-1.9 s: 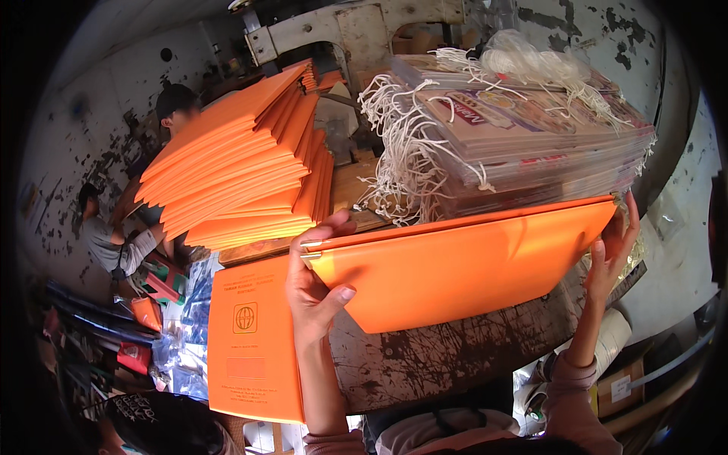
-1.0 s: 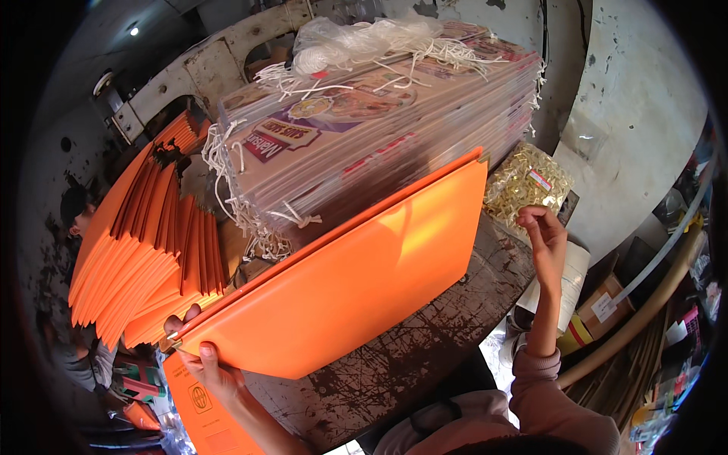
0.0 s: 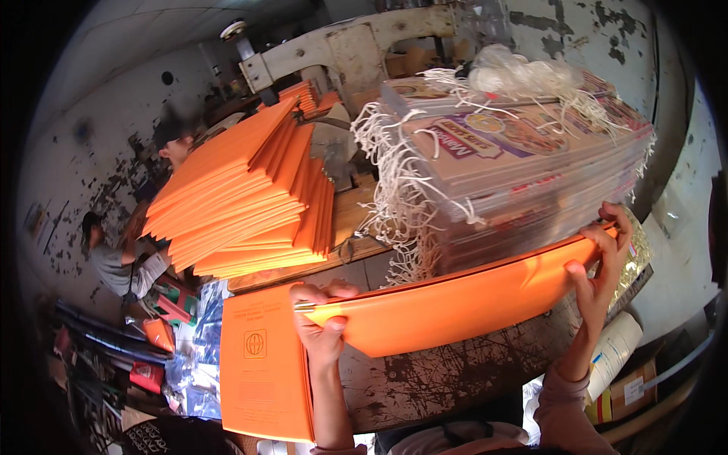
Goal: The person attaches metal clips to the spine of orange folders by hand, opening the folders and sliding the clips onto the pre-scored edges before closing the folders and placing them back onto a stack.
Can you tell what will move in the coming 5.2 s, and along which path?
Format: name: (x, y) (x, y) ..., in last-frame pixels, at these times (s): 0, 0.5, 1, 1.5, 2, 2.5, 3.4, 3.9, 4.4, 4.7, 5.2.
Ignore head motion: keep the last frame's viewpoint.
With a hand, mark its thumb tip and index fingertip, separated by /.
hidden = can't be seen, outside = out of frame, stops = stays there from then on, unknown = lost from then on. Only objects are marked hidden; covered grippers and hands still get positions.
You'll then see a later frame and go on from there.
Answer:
orange folder: (461, 301) (454, 305) (497, 285) (525, 277) (526, 275) (516, 266) (523, 273) (528, 267) (528, 265) (529, 263) (531, 259)
left hand: (339, 325)/(316, 301) (320, 319)/(326, 296) (494, 283)/(491, 246) (522, 258)/(526, 235) (522, 272)/(521, 242) (507, 259)/(524, 222) (544, 285)/(525, 275) (541, 288)/(526, 280) (545, 281)/(527, 276) (546, 281)/(528, 274) (546, 278)/(527, 267)
right hand: (563, 265)/(585, 231) (568, 256)/(585, 225) (558, 254)/(578, 225) (605, 232)/(611, 216) (558, 275)/(558, 254) (559, 275)/(556, 259) (616, 200)/(613, 190) (615, 213)/(611, 200) (614, 211)/(612, 206) (614, 216)/(612, 210) (608, 217)/(607, 201)

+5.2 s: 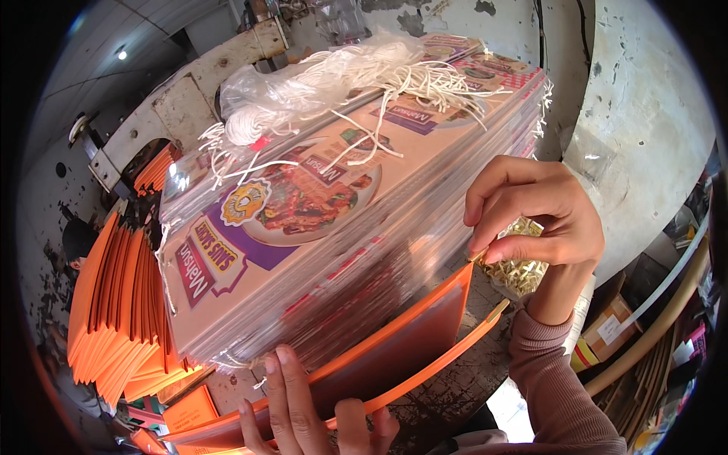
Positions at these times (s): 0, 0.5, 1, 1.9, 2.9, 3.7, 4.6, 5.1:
orange folder: (350, 390) (351, 387) (351, 387) (366, 374) (385, 406) (399, 409) (397, 391) (391, 390)
gold metal corner clip: (477, 256) (470, 260) (462, 268) (443, 259) (481, 299) (473, 300) (460, 274) (454, 273)
left hand: (380, 407)/(342, 405) (386, 407)/(343, 400) (386, 408)/(342, 399) (379, 390)/(334, 351) (452, 330)/(455, 301) (447, 317)/(445, 303) (434, 311)/(428, 288) (434, 299)/(428, 294)
right hand: (490, 268)/(484, 242) (486, 269)/(479, 248) (480, 275)/(472, 256) (470, 253)/(461, 250) (503, 284)/(496, 277) (502, 282)/(498, 280) (477, 265)/(471, 256) (471, 264)/(463, 260)

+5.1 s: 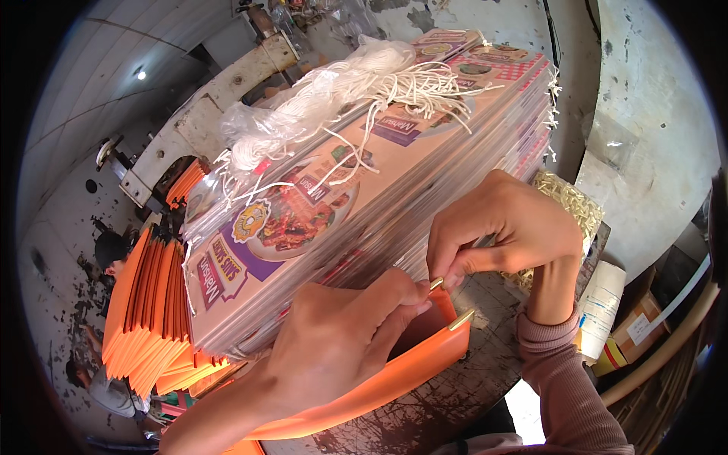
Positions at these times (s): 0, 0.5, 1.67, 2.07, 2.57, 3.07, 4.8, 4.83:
orange folder: (366, 389) (356, 382) (336, 353) (334, 356) (341, 358) (350, 369) (70, 274) (71, 276)
gold metal corner clip: (436, 283) (426, 273) (434, 221) (442, 227) (464, 233) (483, 243) hidden hidden
left hand: (414, 308)/(407, 303) (399, 305)/(393, 293) outside (256, 424)/(237, 401) (272, 421)/(262, 407) (275, 424)/(266, 412) (79, 366)/(73, 344) (72, 359)/(68, 338)
right hand: (453, 275)/(445, 271) (442, 275)/(439, 263) (476, 329)/(456, 291) (452, 346)/(452, 297) (455, 343)/(453, 298) (456, 346)/(454, 304) (265, 429)/(242, 405) (278, 431)/(256, 411)

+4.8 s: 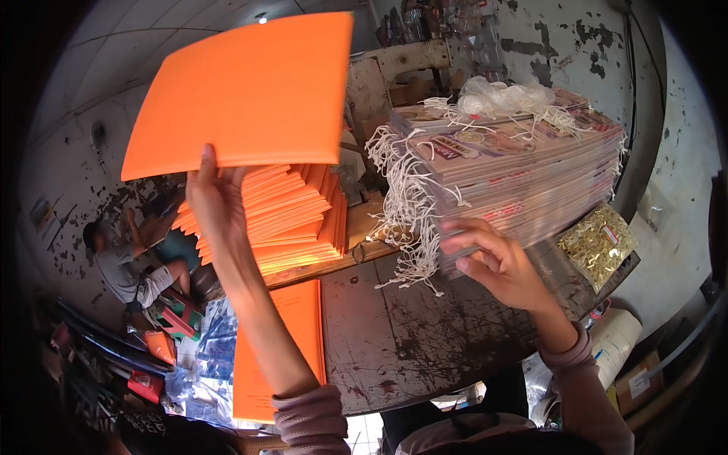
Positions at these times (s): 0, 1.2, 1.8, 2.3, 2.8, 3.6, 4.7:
orange folder: (241, 100) (248, 158) stops
orange folder: (275, 353) (275, 353) (277, 358) (280, 365) (314, 382) (431, 292) (489, 375)
left hand: (206, 149)/(210, 136) (239, 187)/(238, 216) (251, 372)/(229, 354) (242, 359)/(232, 358) (259, 385)/(264, 376) (421, 371)/(419, 356) (302, 350)/(376, 345)
right hand: (462, 258)/(451, 238) (480, 338)/(471, 331) (489, 338)/(484, 332) (489, 336)/(485, 331) (468, 353)/(466, 347) (517, 275)/(531, 242) (544, 364)/(571, 328)

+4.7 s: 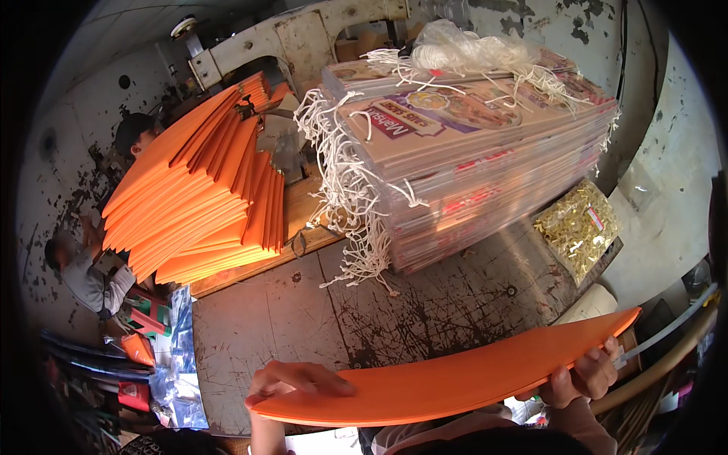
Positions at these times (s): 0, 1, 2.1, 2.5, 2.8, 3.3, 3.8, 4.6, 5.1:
orange folder: (449, 381) (428, 350) (423, 341) (410, 320) (415, 309) (413, 322) (408, 328) stops
gold metal corner clip: hidden hidden hidden hidden hidden hidden hidden (551, 185) (434, 259)
left hand: (231, 408)/(308, 393) (292, 297)/(278, 268) (263, 352)/(265, 322) (266, 332)/(268, 317) (258, 288)/(267, 274) (224, 262)/(211, 235) (187, 288)/(184, 250) (201, 277)/(198, 253) (372, 289)/(348, 267)
right hand: (506, 402)/(540, 371) (522, 404)/(530, 408) (486, 445)/(489, 447) (478, 419)/(482, 422) (471, 429)/(466, 419) (489, 261)/(481, 249) (471, 267)/(463, 250) (553, 187)/(544, 167) (450, 262)/(445, 242)

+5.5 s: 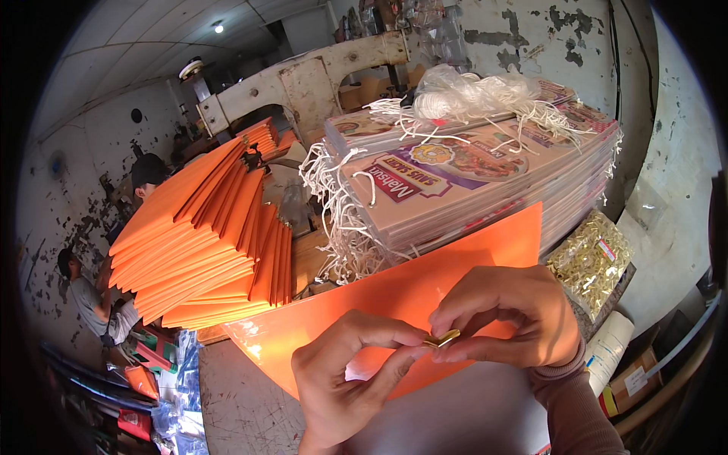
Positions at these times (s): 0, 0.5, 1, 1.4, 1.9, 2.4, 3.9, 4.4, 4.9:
orange folder: (423, 381) (423, 381) (423, 381) (423, 381) (423, 381) (433, 383) (455, 374) stops
gold metal corner clip: (447, 337) (454, 330) (543, 198) (535, 208) (530, 203) (534, 206) (532, 217) stops
gold metal corner clip: (432, 342) (430, 339) (312, 324) (248, 308) (251, 304) (248, 300) hidden hidden hidden
left hand: (411, 348)/(401, 338) (419, 349)/(408, 340) (237, 307)/(228, 303) (241, 305)/(237, 307) (242, 302)/(239, 306) (239, 302)/(232, 300) (521, 225)/(513, 217) stops
right hand: (448, 350)/(433, 316) (465, 326)/(453, 310) (550, 205)/(549, 192) (543, 208)/(539, 198) (540, 208)/(531, 196) (542, 210)/(531, 199) (541, 218)/(538, 210) (542, 214)/(533, 207) (537, 218)/(529, 210)

